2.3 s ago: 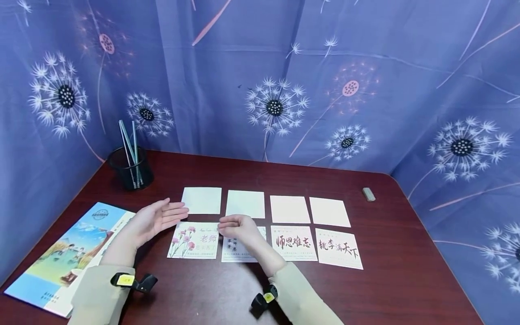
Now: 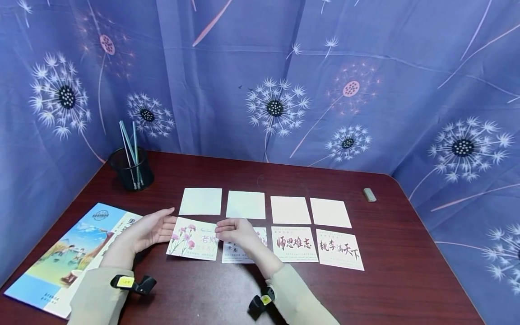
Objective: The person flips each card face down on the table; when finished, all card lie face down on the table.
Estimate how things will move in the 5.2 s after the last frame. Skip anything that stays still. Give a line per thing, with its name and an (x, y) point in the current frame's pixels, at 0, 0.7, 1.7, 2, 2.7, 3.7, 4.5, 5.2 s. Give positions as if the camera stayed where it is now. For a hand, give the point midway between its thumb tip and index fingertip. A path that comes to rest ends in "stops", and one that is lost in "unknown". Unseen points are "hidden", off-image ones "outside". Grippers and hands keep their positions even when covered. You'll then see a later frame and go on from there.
greeting card with pink carnations: (194, 238) (191, 235) (191, 223) (192, 218) (190, 216) (192, 231) (194, 235) (195, 236)
left hand: (180, 216) (180, 211) (175, 197) (177, 196) (178, 195) (186, 208) (186, 213) (195, 213)
right hand: (218, 231) (187, 233) (189, 212) (190, 209) (192, 209) (212, 228) (220, 226) (234, 224)

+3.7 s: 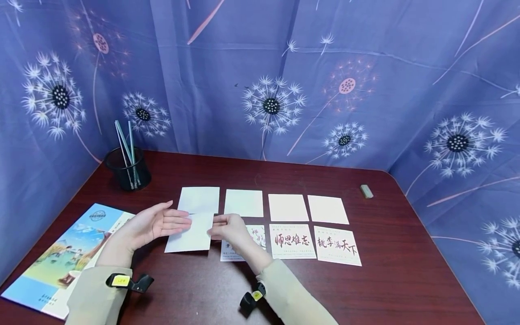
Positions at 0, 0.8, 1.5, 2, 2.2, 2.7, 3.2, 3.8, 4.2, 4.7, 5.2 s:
left hand: (184, 208) (184, 212) (193, 212) (211, 215) (213, 213) (215, 214) (216, 215) (216, 215) (216, 214) (217, 213) (221, 215)
right hand: (210, 227) (218, 225) (232, 222) (262, 220) (264, 223) stops

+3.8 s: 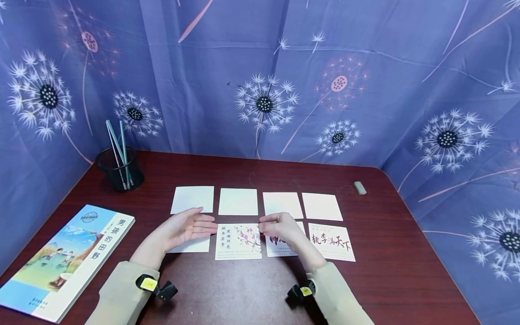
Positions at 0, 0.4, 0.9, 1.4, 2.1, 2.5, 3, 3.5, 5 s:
greeting card with blossom branch and dark text: (239, 241) (238, 240) (238, 239) (238, 238) (236, 237) (227, 241) (229, 237) (230, 234) (232, 215)
left hand: (211, 214) (210, 213) (211, 212) (215, 214) (218, 219) (219, 218) (219, 216) (217, 214) (221, 192)
right hand: (262, 224) (262, 224) (262, 224) (262, 223) (261, 223) (254, 222) (246, 223) (227, 226) (231, 205)

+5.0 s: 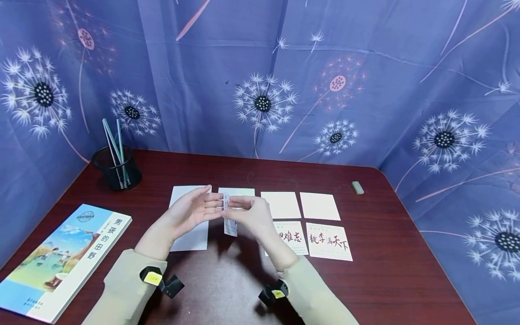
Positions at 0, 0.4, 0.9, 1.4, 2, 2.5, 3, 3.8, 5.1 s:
greeting card with blossom branch and dark text: (230, 215) (234, 213) (237, 226) (240, 232) stops
left hand: (219, 192) (221, 192) (224, 202) (228, 215) (226, 217) (229, 211) (251, 211) (259, 213) (257, 211)
right hand: (228, 205) (241, 202) (256, 213) (261, 225) (263, 225) (269, 221) (298, 217) (303, 222) (303, 224)

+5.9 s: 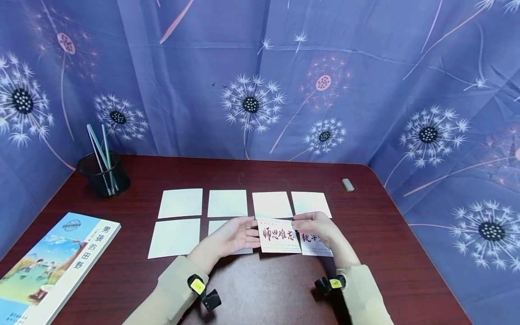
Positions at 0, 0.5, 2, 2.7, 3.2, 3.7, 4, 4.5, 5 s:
card with red calligraphy 师恩难忘: (279, 236) (278, 235) (275, 218) (276, 224) (278, 232) stops
left hand: (260, 222) (260, 222) (266, 203) (268, 209) (267, 218) (266, 220) unknown
right hand: (295, 223) (295, 222) (283, 208) (292, 217) (294, 228) (298, 228) (300, 227) (305, 225) (329, 221)

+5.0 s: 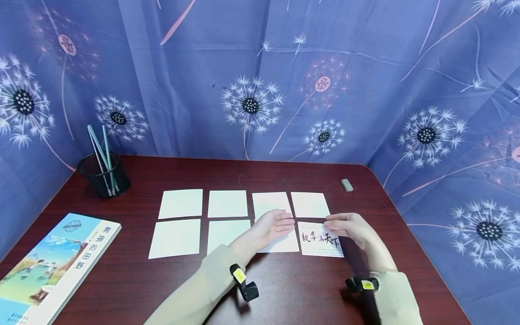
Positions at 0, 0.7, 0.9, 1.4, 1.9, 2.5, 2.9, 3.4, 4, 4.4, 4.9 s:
card with red calligraphy 桃李满天下: (320, 239) (320, 239) (320, 239) (321, 238) (322, 237) (322, 236) (322, 235) (321, 235) (321, 231) (324, 225) (324, 219)
right hand: (329, 222) (338, 225) (338, 224) (339, 224) (339, 224) (339, 222) (339, 222) (339, 222) (321, 219) (328, 211) (330, 206)

